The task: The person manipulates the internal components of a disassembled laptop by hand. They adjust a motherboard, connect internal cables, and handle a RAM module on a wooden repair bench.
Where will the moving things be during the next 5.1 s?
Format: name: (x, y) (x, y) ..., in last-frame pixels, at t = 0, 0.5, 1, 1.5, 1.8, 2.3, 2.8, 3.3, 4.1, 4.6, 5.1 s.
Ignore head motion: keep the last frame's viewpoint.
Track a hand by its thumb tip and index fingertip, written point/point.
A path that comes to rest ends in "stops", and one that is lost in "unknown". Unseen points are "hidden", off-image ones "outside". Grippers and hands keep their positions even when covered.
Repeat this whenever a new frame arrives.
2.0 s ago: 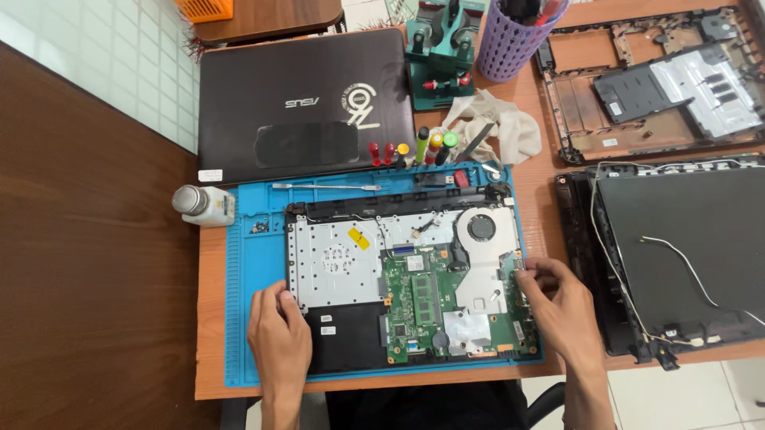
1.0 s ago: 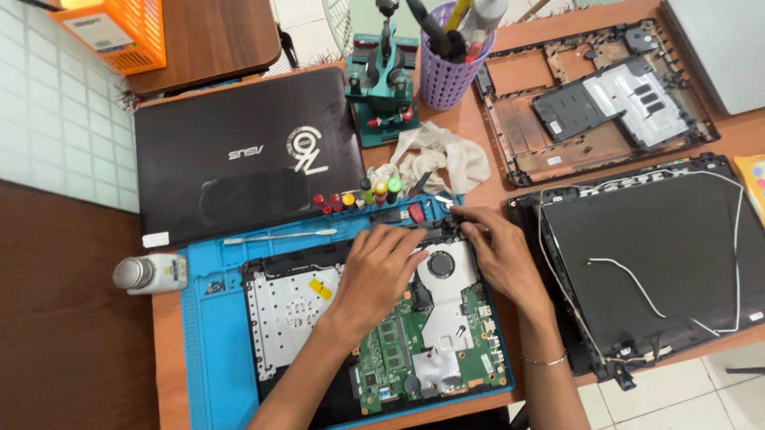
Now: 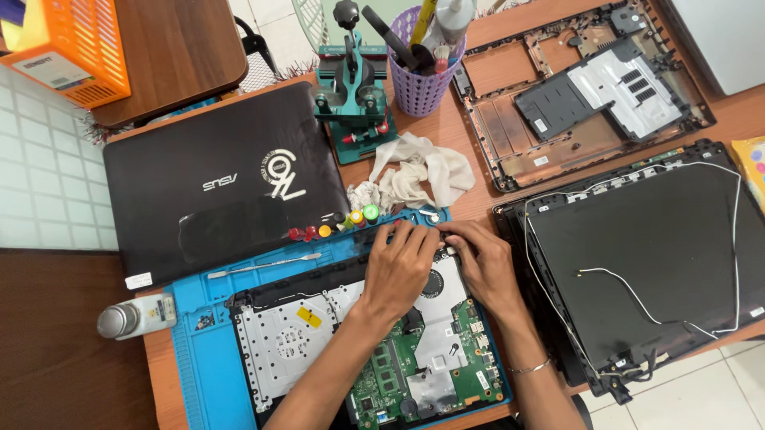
left hand: (435, 244)/(433, 236) (438, 234)/(433, 235) (434, 226)/(430, 231) (435, 225)/(431, 230) (423, 244)/(422, 230) (225, 318)/(226, 304) (233, 317)/(226, 298) (235, 309)/(229, 296) (233, 307)/(234, 292) (232, 304)/(232, 292) (227, 305)/(225, 295)
right hand: (450, 235)/(444, 225) (449, 227)/(445, 223) (446, 220)/(446, 219) (446, 219)/(447, 218) (451, 224)/(446, 212) (343, 298)/(341, 273) (248, 316)/(240, 291) (249, 311)/(246, 293) (260, 299)/(247, 290) (255, 297)/(250, 291) (256, 296)/(253, 291)

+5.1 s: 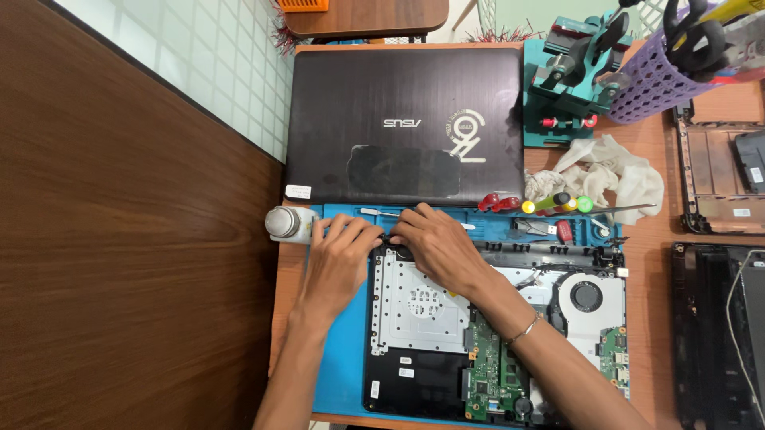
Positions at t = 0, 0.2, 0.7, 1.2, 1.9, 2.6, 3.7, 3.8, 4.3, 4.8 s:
left hand: (377, 241)/(378, 231) (365, 244)/(381, 231) (372, 242)/(383, 230) (379, 236)/(384, 229) (365, 302)/(360, 287) (377, 320)/(363, 313) (379, 321)/(358, 304) (376, 322)/(358, 304) (377, 321)/(362, 303) (382, 326)/(359, 307)
right hand: (402, 243)/(401, 238) (401, 242)/(399, 236) (399, 241)/(399, 237) (399, 236)/(402, 236) (534, 297)/(539, 263) (610, 327)/(633, 304) (613, 325)/(631, 304) (618, 325)/(633, 304) (624, 329)/(639, 308) (622, 326)/(630, 303)

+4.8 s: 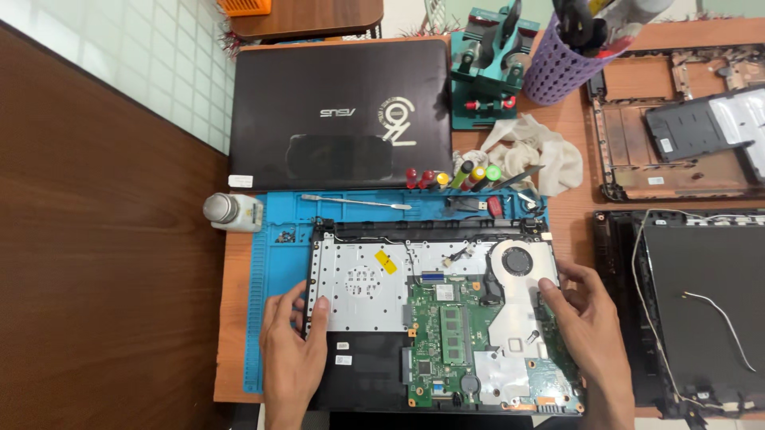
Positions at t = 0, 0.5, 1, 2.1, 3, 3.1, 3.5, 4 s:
left hand: (323, 300)/(305, 287) (302, 298)/(306, 290) (299, 297)/(307, 294) (306, 292)/(306, 294) (304, 287)/(305, 286) (301, 285)/(303, 283) (303, 284)/(305, 281) (313, 288)/(311, 292)
right hand: (543, 286)/(555, 267) (560, 279)/(557, 266) (567, 271)/(554, 262) (557, 281)/(557, 263) (558, 275)/(556, 261) (561, 273)/(558, 263) (557, 281)/(552, 266) (550, 279)/(554, 260)

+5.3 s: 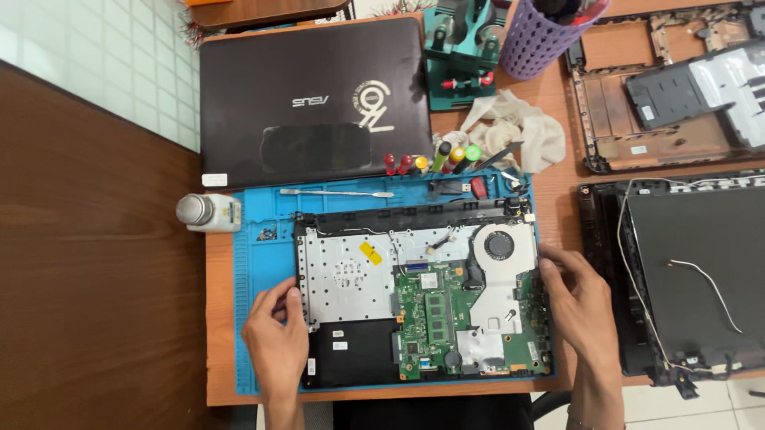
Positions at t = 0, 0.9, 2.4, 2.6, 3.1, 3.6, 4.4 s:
left hand: (292, 290)/(291, 280) (314, 272)/(301, 259) (407, 269)/(411, 264) (416, 263)/(416, 257) (404, 270)/(405, 262) (390, 267)/(391, 257) (386, 267)/(388, 257)
right hand: (543, 264)/(542, 249) (538, 254)/(548, 228) (438, 278)/(438, 259) (438, 277)/(439, 261) (438, 278)/(439, 260) (420, 279)/(426, 262) (410, 267)/(416, 260)

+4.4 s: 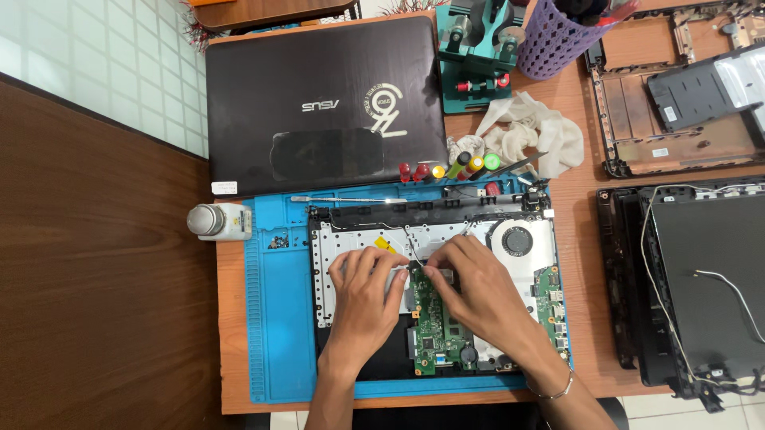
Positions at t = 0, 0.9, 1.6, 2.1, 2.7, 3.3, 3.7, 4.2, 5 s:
thin white antenna cable: (406, 231) (404, 228) (401, 227) (391, 227) (385, 225) (385, 223) (381, 223) (379, 223) (373, 224)
left hand: (404, 273)/(405, 263) (404, 269)/(405, 265) (395, 266)/(398, 259) (365, 249)/(370, 238) (353, 247)/(359, 237) stops
right hand: (429, 274)/(435, 267) (437, 256)/(446, 251) (412, 255)/(417, 241) (399, 243)/(408, 234) (396, 242)/(403, 237) (395, 223)/(402, 219) (393, 232)/(400, 230) (390, 234)/(398, 231) (388, 245)/(391, 238)

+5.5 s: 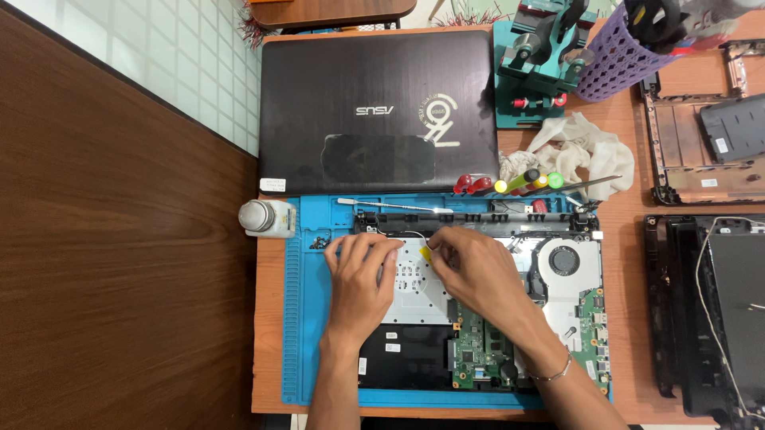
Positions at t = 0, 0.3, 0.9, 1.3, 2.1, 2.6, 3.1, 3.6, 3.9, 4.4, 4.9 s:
thin white antenna cable: (421, 235) (415, 237) (413, 235) (405, 239) (399, 237) (398, 235) (397, 236) (395, 233) (397, 232) (393, 244) (386, 252)
left hand: (395, 254)/(400, 246) (383, 249)/(387, 240) (382, 249)/(386, 240) (380, 247)/(383, 240) (370, 243)/(372, 234) (389, 254)/(393, 239) (379, 253)/(384, 238) (386, 242)/(379, 230) (390, 235)/(389, 229) (375, 239)/(377, 236) (375, 248)/(373, 245)
right hand: (433, 254)/(437, 249) (435, 257)/(432, 249) (429, 250)/(433, 246) (425, 257)/(426, 254) (417, 249)/(415, 245) (417, 247)/(413, 239) (417, 253)/(415, 250) (412, 248)/(409, 241) (414, 246)/(410, 237) (411, 254)/(411, 250) (399, 271)/(405, 268)

